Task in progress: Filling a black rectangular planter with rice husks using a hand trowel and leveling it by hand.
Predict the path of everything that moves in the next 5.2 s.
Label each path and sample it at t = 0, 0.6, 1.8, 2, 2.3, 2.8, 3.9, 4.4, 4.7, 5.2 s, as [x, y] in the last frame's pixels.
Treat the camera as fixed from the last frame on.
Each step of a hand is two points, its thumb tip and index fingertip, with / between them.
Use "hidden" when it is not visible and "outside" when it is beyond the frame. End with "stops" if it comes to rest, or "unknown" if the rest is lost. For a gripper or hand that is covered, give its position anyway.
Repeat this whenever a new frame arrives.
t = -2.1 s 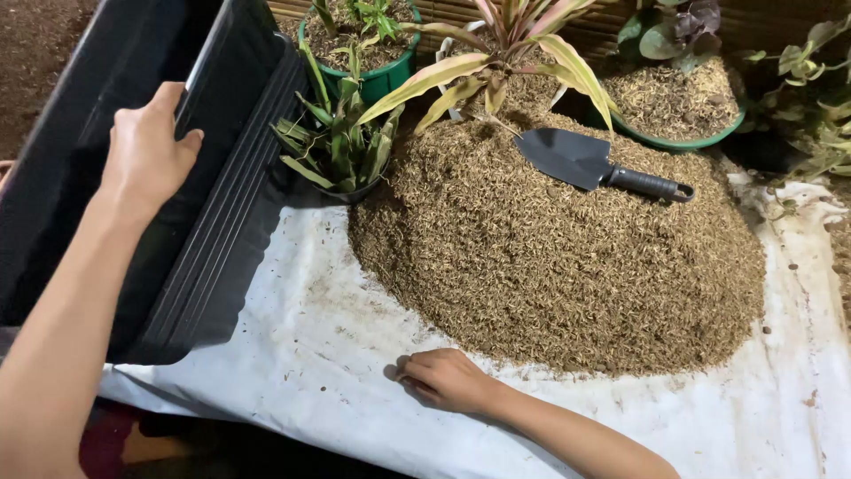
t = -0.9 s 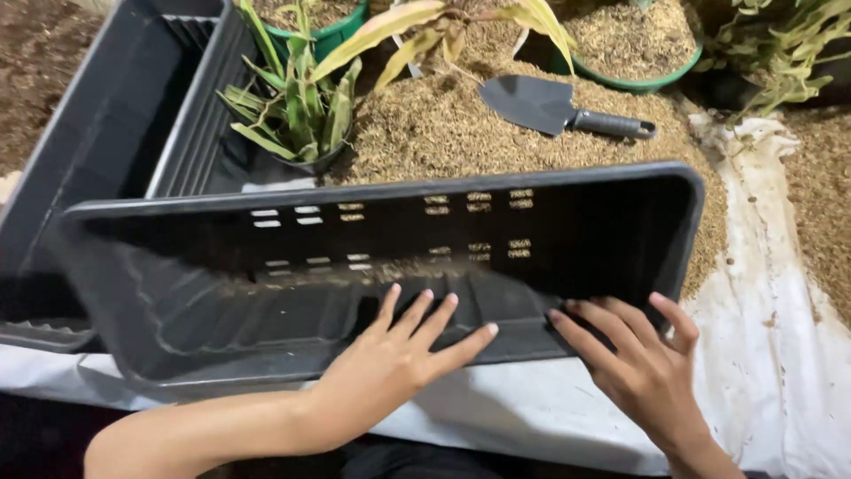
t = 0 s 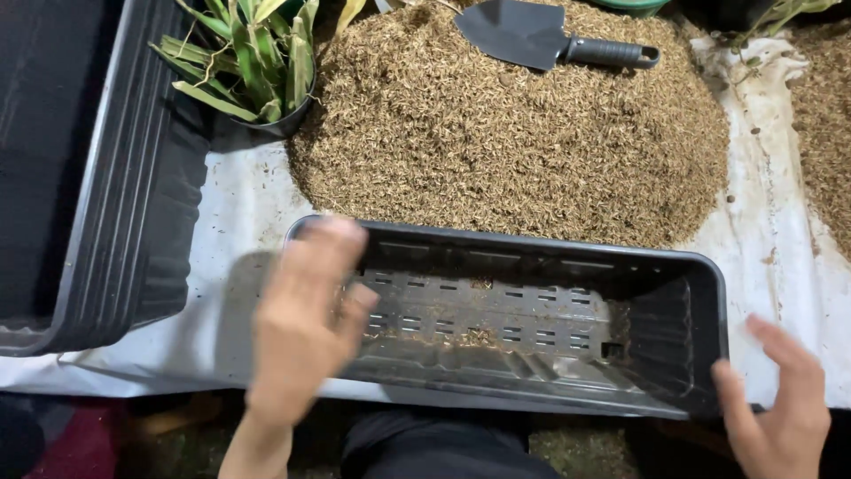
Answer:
black rectangular planter: [495, 319] [524, 289] [519, 271] stops
black hand trowel: [551, 43] [551, 43] [645, 24] [770, 60] [781, 123] [696, 84] [649, 88] [655, 79] [648, 89] [560, 190]
left hand: [365, 295]/[361, 242] [327, 232]/[329, 204] [347, 201]/[356, 175] [367, 197]/[383, 185] [374, 208]/[383, 200] stops
right hand: [713, 370]/[736, 331] [745, 288]/[739, 280] [697, 31]/[678, 25] [812, 81]/[817, 65] [830, 143]/[825, 130] [732, 98]/[725, 86] [661, 98]/[654, 82] [686, 86]/[678, 76] [683, 106]/[674, 95] [603, 212]/[584, 181]

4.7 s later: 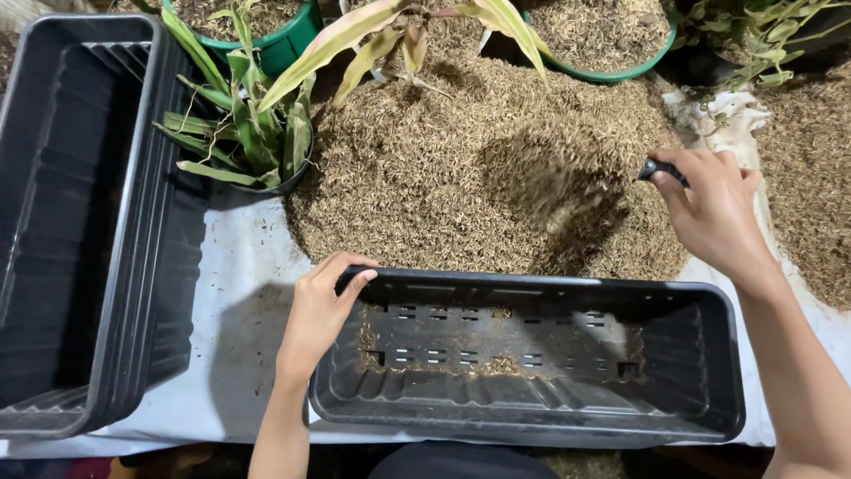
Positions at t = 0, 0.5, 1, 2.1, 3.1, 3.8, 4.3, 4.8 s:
black hand trowel: [625, 162] [549, 256] [469, 321] [503, 310] [768, 206] [699, 202] [709, 197] [701, 165]
left hand: [373, 274]/[375, 267] [371, 274]/[376, 266] [373, 273]/[375, 267] [371, 273]/[374, 266] [343, 274]/[348, 272] [343, 275]/[348, 273] [349, 281]/[356, 265] [394, 282]/[413, 268]
right hand: [658, 176]/[649, 163] [589, 274]/[571, 245] [496, 326]/[491, 305] [543, 330]/[539, 308] [809, 231]/[806, 218] [705, 211]/[710, 199] [725, 208]/[727, 197] [732, 176]/[734, 165]

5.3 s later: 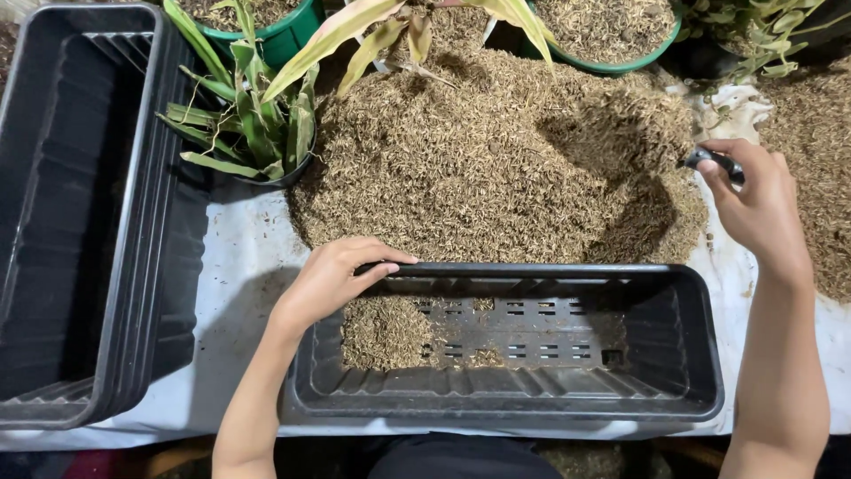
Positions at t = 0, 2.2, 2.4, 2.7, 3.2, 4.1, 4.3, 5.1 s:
black hand trowel: [675, 149] hidden [787, 257] [702, 230] [706, 218] [710, 176] [704, 168] [666, 211]

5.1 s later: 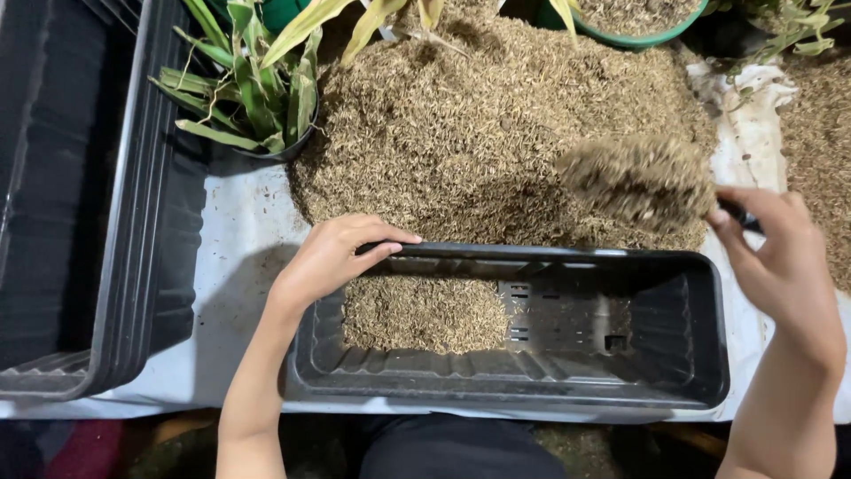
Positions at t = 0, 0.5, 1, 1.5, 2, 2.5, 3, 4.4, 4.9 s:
black hand trowel: [682, 194] [582, 313] [570, 308] [813, 180] [707, 159] [704, 150] [701, 130] [637, 301] [655, 321]
right hand: [715, 217]/[720, 195] [615, 323]/[605, 300] [603, 324]/[599, 293] [845, 213]/[836, 209] [713, 176]/[719, 166] [721, 167]/[720, 158] [734, 149]/[732, 140] [671, 317]/[677, 302] [695, 337]/[688, 303]

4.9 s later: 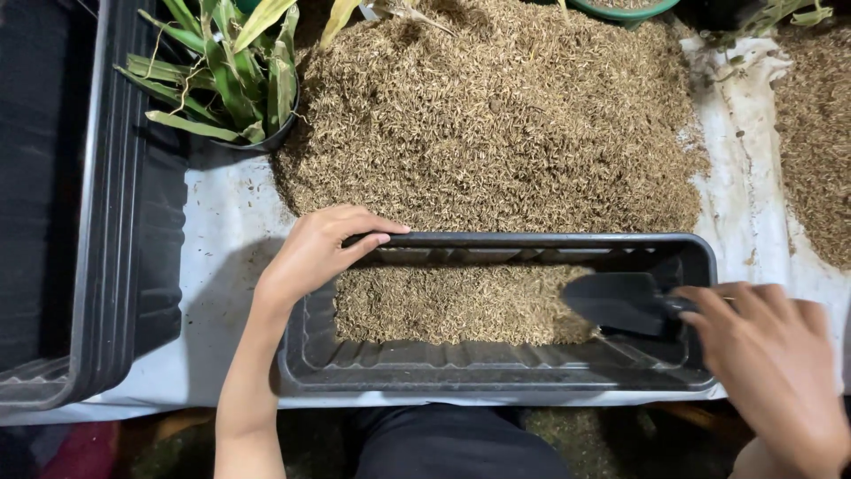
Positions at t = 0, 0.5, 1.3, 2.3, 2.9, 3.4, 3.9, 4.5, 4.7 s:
black hand trowel: [649, 305] [667, 249] [689, 182] [704, 173] [718, 147] [719, 142] [577, 243] [419, 280] [422, 293]

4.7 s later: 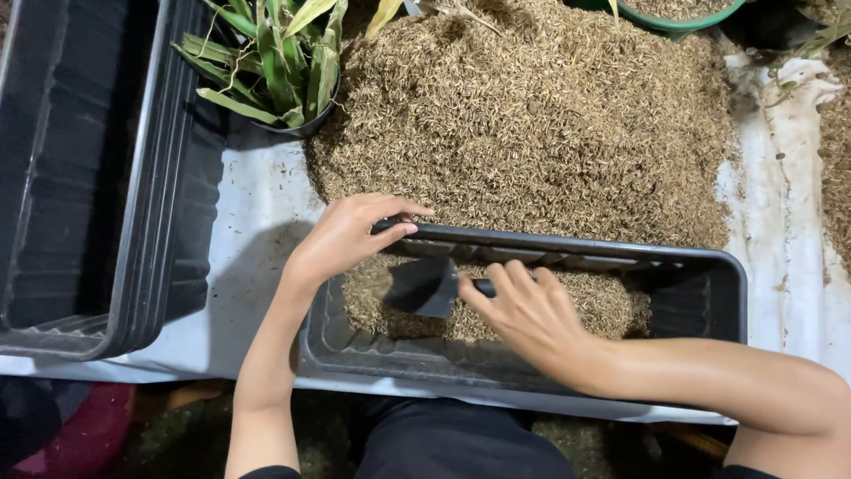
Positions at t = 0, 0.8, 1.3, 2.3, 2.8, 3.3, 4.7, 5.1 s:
black hand trowel: [445, 287] [630, 194] [720, 148] [763, 131] [759, 119] [659, 222] [829, 237] [719, 200]

